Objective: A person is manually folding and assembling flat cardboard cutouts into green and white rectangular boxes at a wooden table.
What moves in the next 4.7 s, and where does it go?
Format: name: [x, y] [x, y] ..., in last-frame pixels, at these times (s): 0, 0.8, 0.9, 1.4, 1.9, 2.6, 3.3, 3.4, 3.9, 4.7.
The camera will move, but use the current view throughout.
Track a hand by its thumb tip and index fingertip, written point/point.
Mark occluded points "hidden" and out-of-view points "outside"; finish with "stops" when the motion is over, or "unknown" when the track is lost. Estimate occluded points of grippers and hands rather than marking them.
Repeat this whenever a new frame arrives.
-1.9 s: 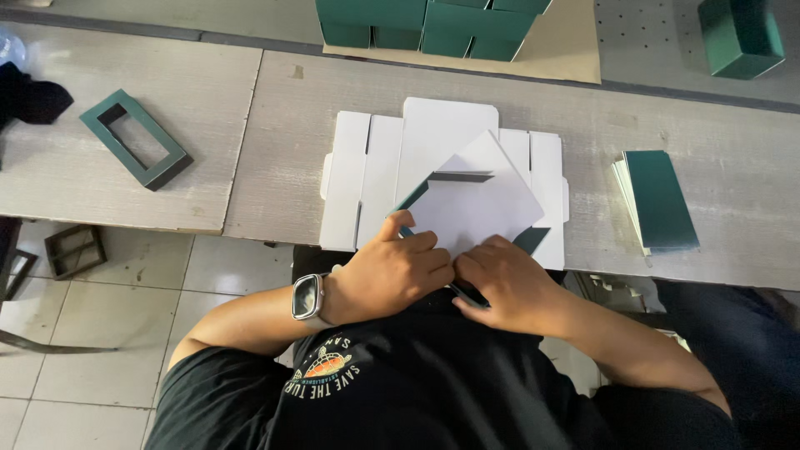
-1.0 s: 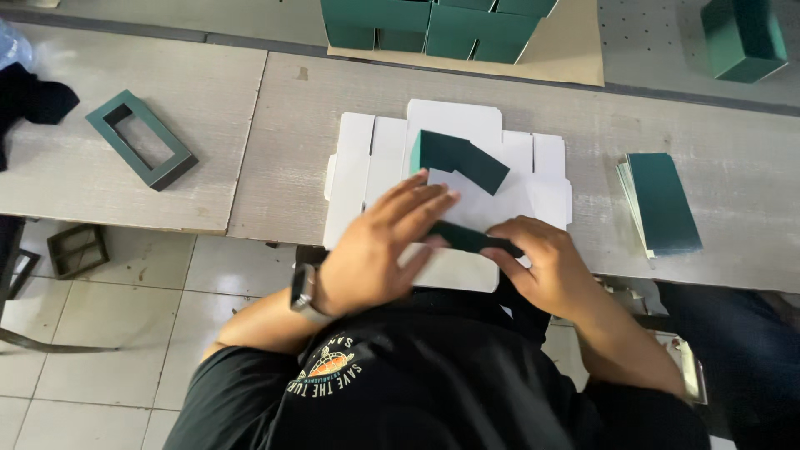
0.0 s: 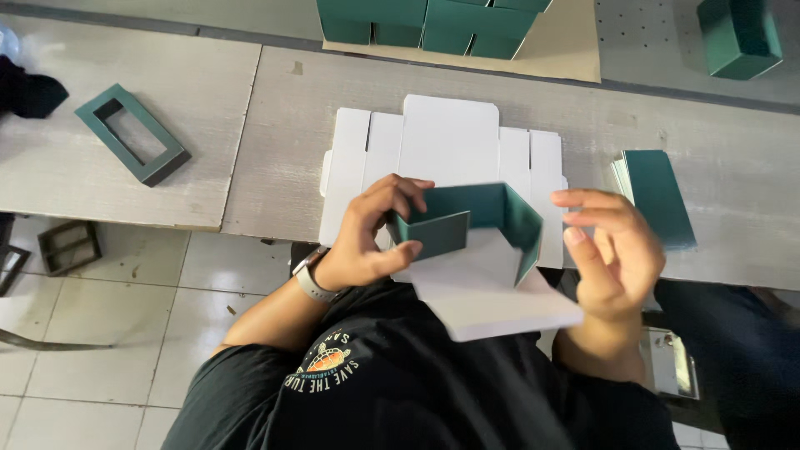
green and white folding cardboard box: [478, 250] [472, 205] [473, 206] [460, 197] [466, 223] [462, 211] [459, 204] [458, 204] [452, 226] [446, 214]
left hand: [420, 242]/[402, 227] [394, 208]/[415, 209] [408, 226]/[416, 202] [417, 220]/[379, 137] [416, 239]/[379, 163] [416, 227]/[389, 169] [417, 228]/[423, 222] [416, 227]/[422, 224] [423, 262]/[410, 245] [427, 230]/[422, 236]
right hand: [573, 227]/[568, 222] [537, 230]/[509, 214] [526, 230]/[514, 227] [512, 218]/[516, 223] [511, 238]/[520, 245] [505, 233]/[525, 253] [490, 235]/[502, 235] [487, 239]/[494, 236] [471, 263]/[500, 266] [460, 264]/[466, 251]

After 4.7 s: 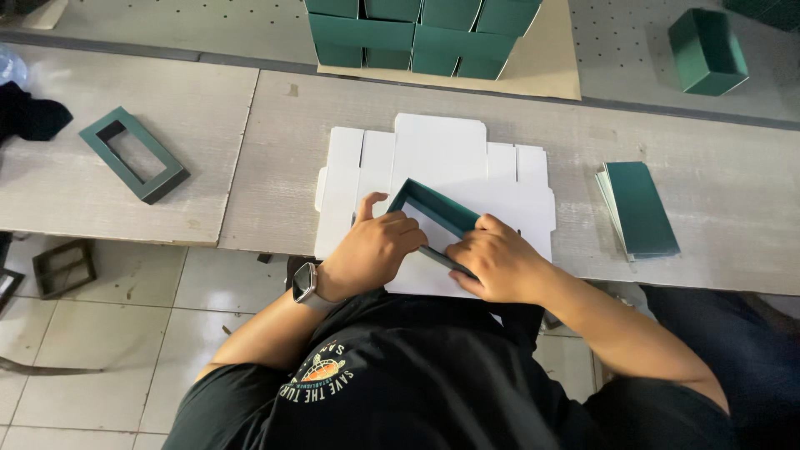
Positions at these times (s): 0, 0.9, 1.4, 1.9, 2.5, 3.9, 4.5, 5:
green rectangular insert card: [641, 209] [641, 209] [641, 209] [634, 203] [494, 191] [434, 215] stops
left hand: [416, 241]/[412, 247] [410, 243]/[411, 247] [413, 236]/[432, 226] [423, 246]/[426, 209] [381, 215]/[379, 166] [387, 228]/[390, 190] [386, 236]/[380, 203] [389, 234]/[373, 208]
right hand: [450, 273]/[456, 261] [450, 277]/[451, 253] [553, 217]/[563, 194] [638, 228]/[628, 221] [522, 216]/[513, 214] [496, 232]/[494, 203] [481, 236]/[492, 201] [484, 238]/[488, 205]

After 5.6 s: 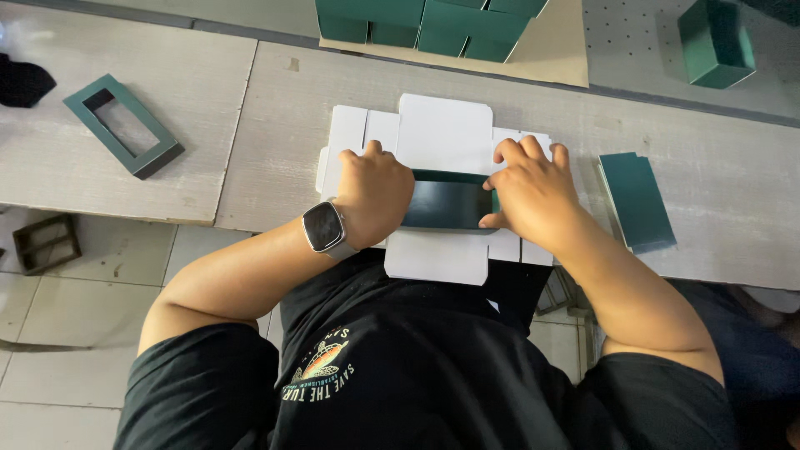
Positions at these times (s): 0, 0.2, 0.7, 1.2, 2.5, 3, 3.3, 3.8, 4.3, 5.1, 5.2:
left hand: [383, 202]/[378, 194] [378, 201]/[376, 194] [380, 198]/[379, 192] [398, 210]/[388, 195] [430, 243]/[430, 214] [430, 240]/[430, 219] [427, 243]/[428, 224] [335, 233]/[338, 228] [306, 208]/[304, 188] stops

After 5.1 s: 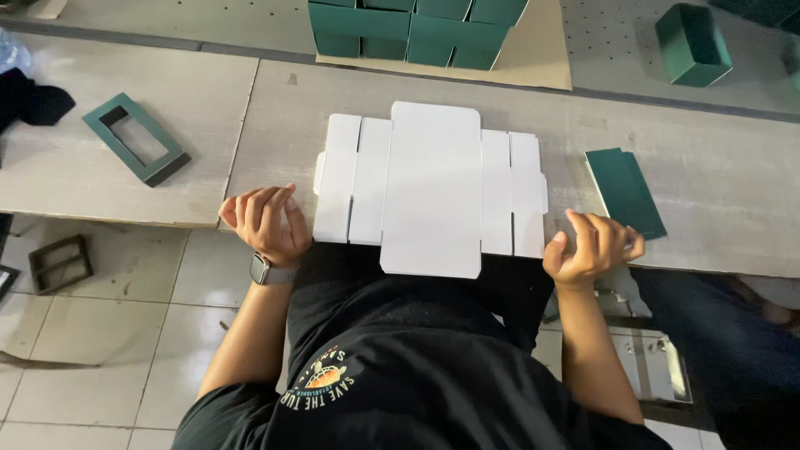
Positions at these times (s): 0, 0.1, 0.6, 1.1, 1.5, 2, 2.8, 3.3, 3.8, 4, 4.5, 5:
left hand: [293, 196]/[296, 186] [293, 196]/[296, 186] [290, 193]/[295, 185] [291, 192]/[296, 184] [292, 190]/[298, 184] [350, 225]/[345, 204] [412, 263]/[407, 214] [420, 236]/[416, 192] [422, 232]/[413, 193] [423, 234]/[412, 193] [385, 231]/[401, 190] [404, 252]/[408, 189]
right hand: [558, 234]/[566, 213] [559, 233]/[567, 213] [562, 228]/[568, 209] [563, 225]/[567, 208] [564, 222]/[566, 207] [559, 217]/[559, 209] [459, 274]/[454, 222] [476, 229]/[471, 202] [488, 218]/[480, 203] [480, 213]/[476, 201] [477, 201]/[480, 194] [473, 211]/[480, 196]

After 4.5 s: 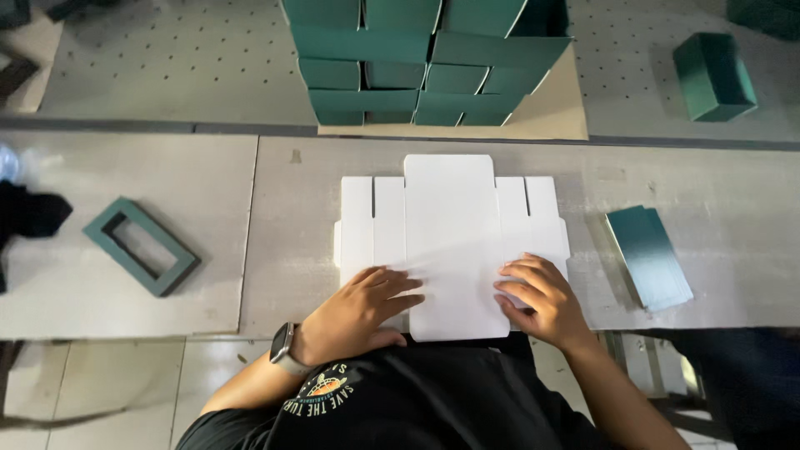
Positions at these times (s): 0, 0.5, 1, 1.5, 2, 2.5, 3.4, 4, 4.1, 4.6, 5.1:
white and green cardboard box blank: [452, 245] [452, 245] [452, 245] [453, 242] [453, 242] [454, 241] [452, 224] [447, 242] [459, 264] [454, 247] [452, 219]
left hand: [405, 349]/[418, 302] [425, 367]/[425, 297] [435, 356]/[429, 297] [446, 362]/[433, 315] [426, 338]/[426, 320] [436, 301]/[421, 277] [442, 272]/[443, 225] [454, 298]/[465, 297] [440, 314]/[457, 329] [401, 382]/[419, 292] [414, 288]/[396, 230]
right hand: [495, 299]/[497, 291] [491, 309]/[497, 292] [494, 320]/[498, 298] [499, 347]/[497, 319] [511, 318]/[500, 317] [482, 300]/[494, 285] [473, 264]/[470, 236] [617, 283]/[613, 250] [627, 288]/[634, 268] [511, 340]/[515, 326] [473, 282]/[525, 224]

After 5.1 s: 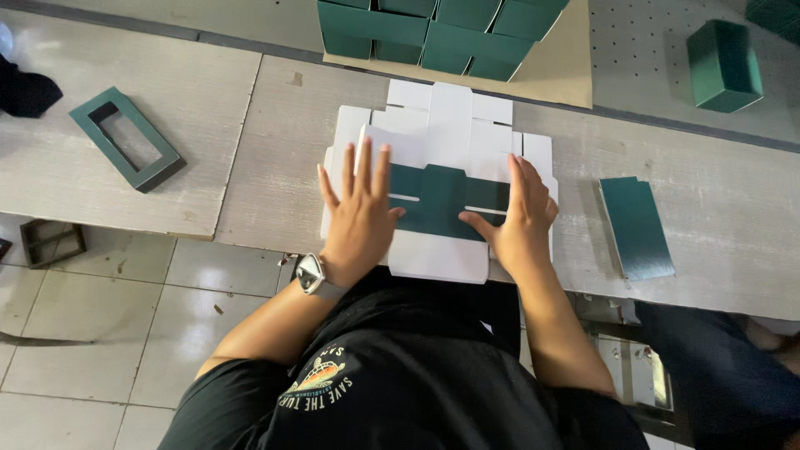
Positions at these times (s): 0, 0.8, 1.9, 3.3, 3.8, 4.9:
white and green cardboard box blank: [448, 169] [447, 184] [436, 172] [436, 167] [438, 177] [443, 192]
left hand: [400, 217]/[389, 146] [436, 287]/[429, 248] [410, 252]/[416, 239] [413, 311]/[414, 248] [399, 267]/[440, 233] [342, 176]/[342, 151]
right hand: [460, 215]/[520, 157] [446, 281]/[457, 252] [463, 261]/[452, 248] [435, 217]/[413, 238] [530, 230]/[510, 217] [470, 281]/[470, 260]

